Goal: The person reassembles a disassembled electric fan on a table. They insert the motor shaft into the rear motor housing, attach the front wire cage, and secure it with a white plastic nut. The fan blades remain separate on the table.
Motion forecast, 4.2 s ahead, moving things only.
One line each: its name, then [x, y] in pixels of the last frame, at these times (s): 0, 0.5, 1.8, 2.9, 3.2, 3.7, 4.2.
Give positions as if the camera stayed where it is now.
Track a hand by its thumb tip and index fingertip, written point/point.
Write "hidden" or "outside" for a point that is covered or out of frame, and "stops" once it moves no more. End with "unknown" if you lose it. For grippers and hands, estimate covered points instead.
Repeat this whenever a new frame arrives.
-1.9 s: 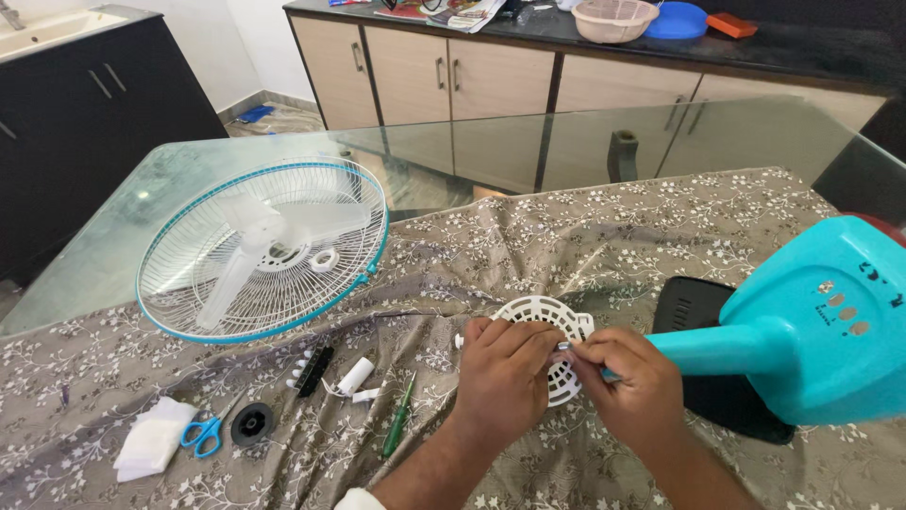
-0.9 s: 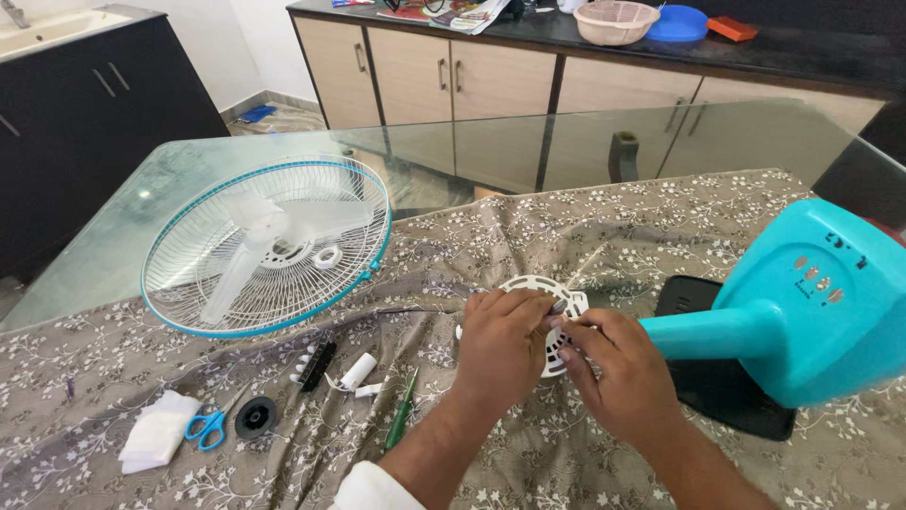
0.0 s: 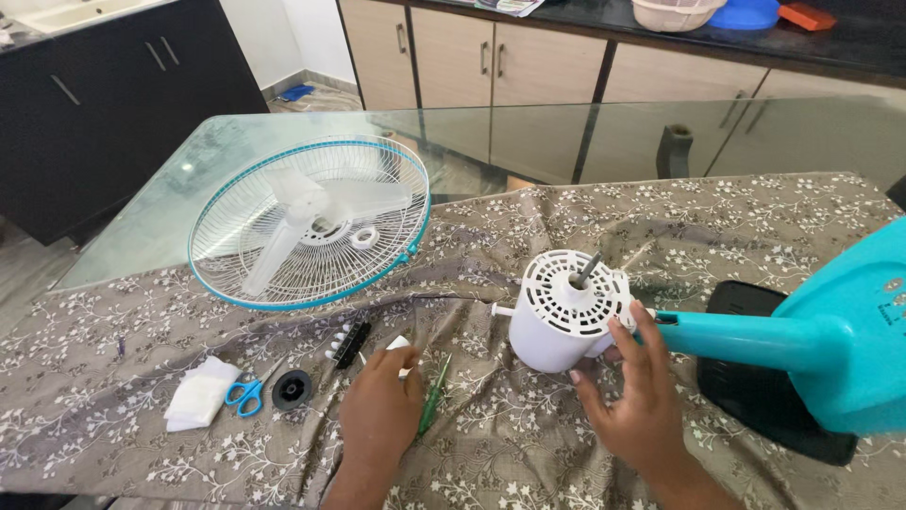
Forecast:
green screwdriver: [432, 401] [432, 384] [684, 285] [661, 294] [655, 284] [641, 278] [654, 276]
left hand: [415, 371]/[412, 353] [434, 395]/[423, 370] [602, 381]/[580, 278] [604, 382]/[570, 269] [609, 376]/[550, 258] [613, 383]/[554, 262] [616, 381]/[557, 262]
right hand: [575, 375]/[617, 322] [571, 424]/[582, 399] [650, 303]/[735, 249] [630, 312]/[698, 261] [646, 292]/[687, 254] [638, 285]/[656, 246] [642, 288]/[669, 251]

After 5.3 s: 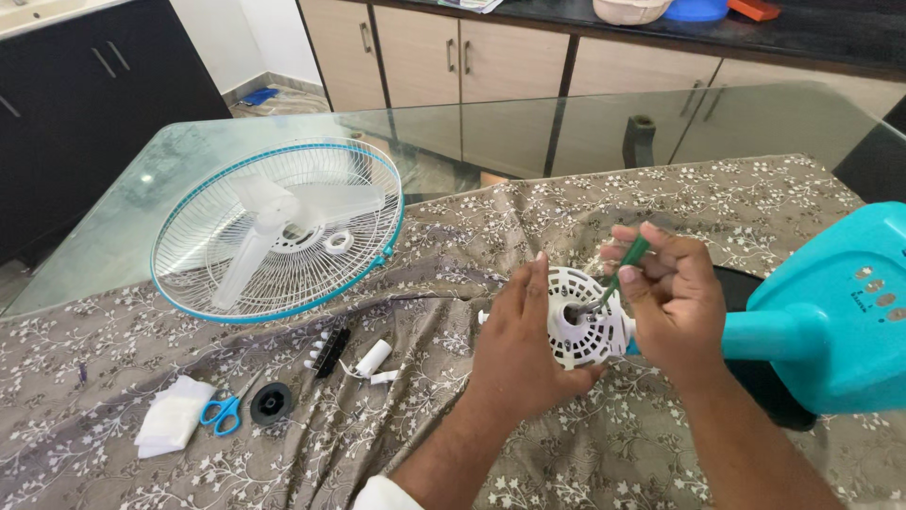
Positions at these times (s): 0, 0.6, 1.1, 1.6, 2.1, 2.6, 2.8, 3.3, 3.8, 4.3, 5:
green screwdriver: [626, 265] [624, 267] [613, 264] [607, 263] [629, 270] [629, 252] [610, 243] [594, 234] [587, 235] [590, 233] [580, 227]
right hand: [626, 273]/[646, 239] [627, 275]/[644, 246] [616, 273]/[630, 242] [602, 272]/[614, 244] [621, 275]/[646, 249] [629, 256]/[661, 220] [610, 245]/[634, 206] [598, 236]/[607, 195] [592, 238]/[594, 198] [577, 235]/[600, 203] [568, 232]/[595, 199]

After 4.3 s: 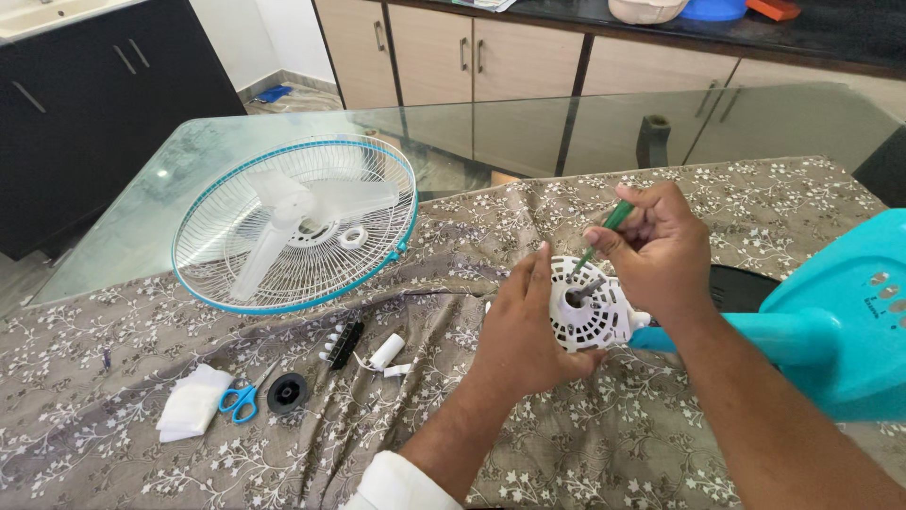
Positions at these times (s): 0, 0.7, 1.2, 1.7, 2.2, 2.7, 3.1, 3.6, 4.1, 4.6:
teal fan body with white motor: [769, 336] [764, 337] [762, 339] [758, 337] [755, 336] [754, 335] [756, 333] stops
green screwdriver: [606, 229] [596, 222] [592, 233] [595, 238] [606, 228] [590, 234] [609, 238] [631, 283] [611, 294] [600, 297]
right hand: [593, 231]/[617, 199] [584, 228]/[612, 195] [593, 243]/[594, 200] [589, 244]/[610, 209] [597, 237]/[620, 192] [588, 251]/[596, 205] [585, 246]/[622, 212] [623, 293]/[661, 250] [614, 303]/[635, 272] [598, 308]/[620, 275]

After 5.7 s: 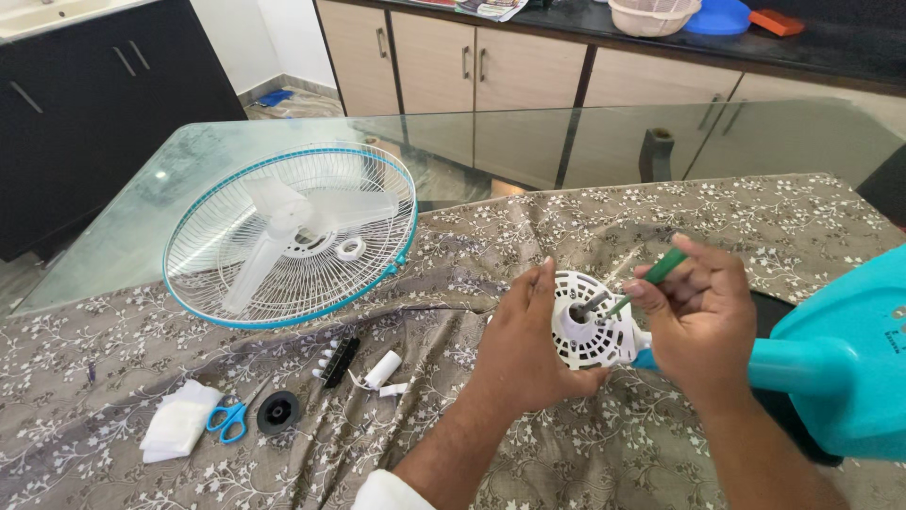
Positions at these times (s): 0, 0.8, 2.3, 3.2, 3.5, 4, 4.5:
teal fan body with white motor: [779, 364] [771, 362] [812, 371] [770, 356] [726, 326] [676, 289] [697, 297]
green screwdriver: [648, 279] [640, 275] [726, 392] [730, 418] [692, 387] [662, 356] [666, 402]
left hand: [600, 377]/[540, 260] [598, 382]/[539, 262] [613, 386]/[526, 280] [542, 361]/[496, 348] [486, 333]/[460, 313] [476, 329]/[461, 304] [466, 358]/[435, 338]
right hand: [635, 285]/[677, 242] [634, 284]/[659, 245] [732, 351]/[736, 336] [749, 353]/[723, 370] [699, 330]/[680, 343] [655, 300]/[648, 307] [670, 335]/[663, 358]

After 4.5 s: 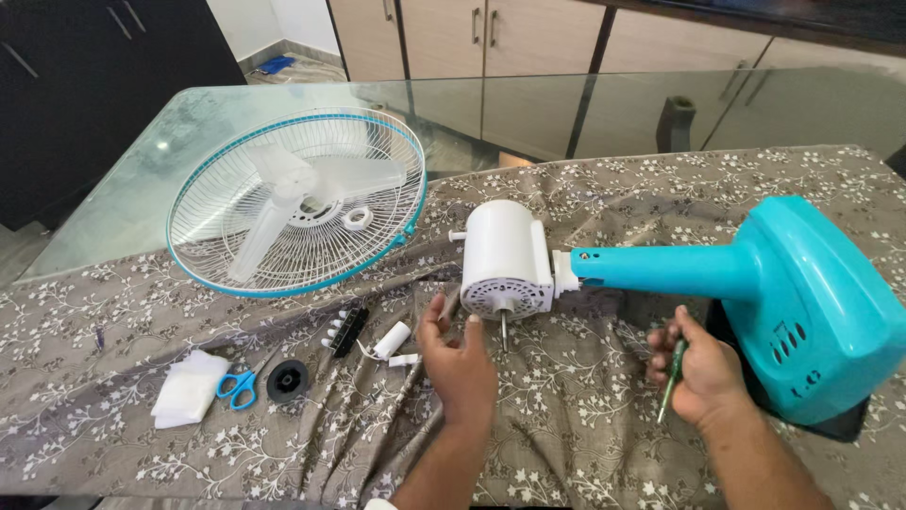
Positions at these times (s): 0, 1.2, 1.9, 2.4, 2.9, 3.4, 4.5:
green screwdriver: [674, 373] [306, 343] hidden hidden hidden [321, 350] [321, 350]
white wire grille with fan blades and nut: [300, 195] [300, 195] [299, 197] [293, 193] [283, 178] [485, 121] [652, 150]
left hand: [473, 326]/[442, 306] [318, 363]/[296, 345] [291, 261]/[302, 276] [285, 250]/[285, 261] [278, 258]/[264, 270] [436, 187]/[418, 200] [597, 186]/[595, 193]
right hand: [681, 306]/[673, 329] [602, 376]/[616, 353] [605, 379]/[618, 358] [604, 377]/[618, 357] [601, 375]/[616, 354] [597, 375]/[612, 357] [604, 374]/[618, 365]

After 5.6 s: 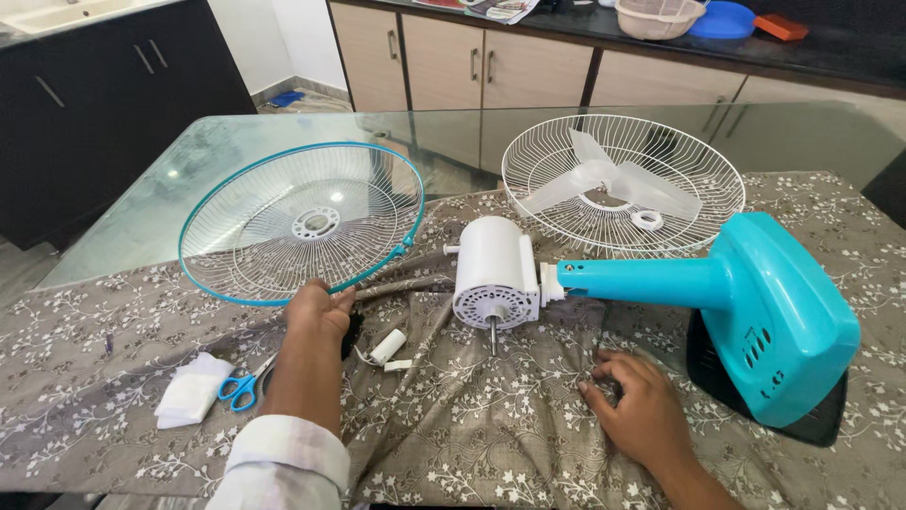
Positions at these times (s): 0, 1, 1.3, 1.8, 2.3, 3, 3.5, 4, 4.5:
teal-rimmed wire grille: [307, 224] [500, 173] [512, 187] [509, 214] [418, 211] [309, 278] stops
left hand: [321, 283]/[325, 287] [485, 351]/[460, 330] [496, 366]/[469, 339] [414, 342]/[404, 319] [353, 361]/[360, 330] [308, 361]/[313, 361] [450, 394]/[441, 385] [490, 350]/[515, 331] [497, 322]/[506, 312]
right hand: [586, 387]/[600, 378] [618, 326]/[606, 305] [607, 342]/[610, 316] [615, 361]/[615, 336] [601, 360]/[589, 339] [582, 376]/[574, 369] [610, 373]/[606, 363] [755, 417]/[884, 417] [742, 411]/[766, 394]

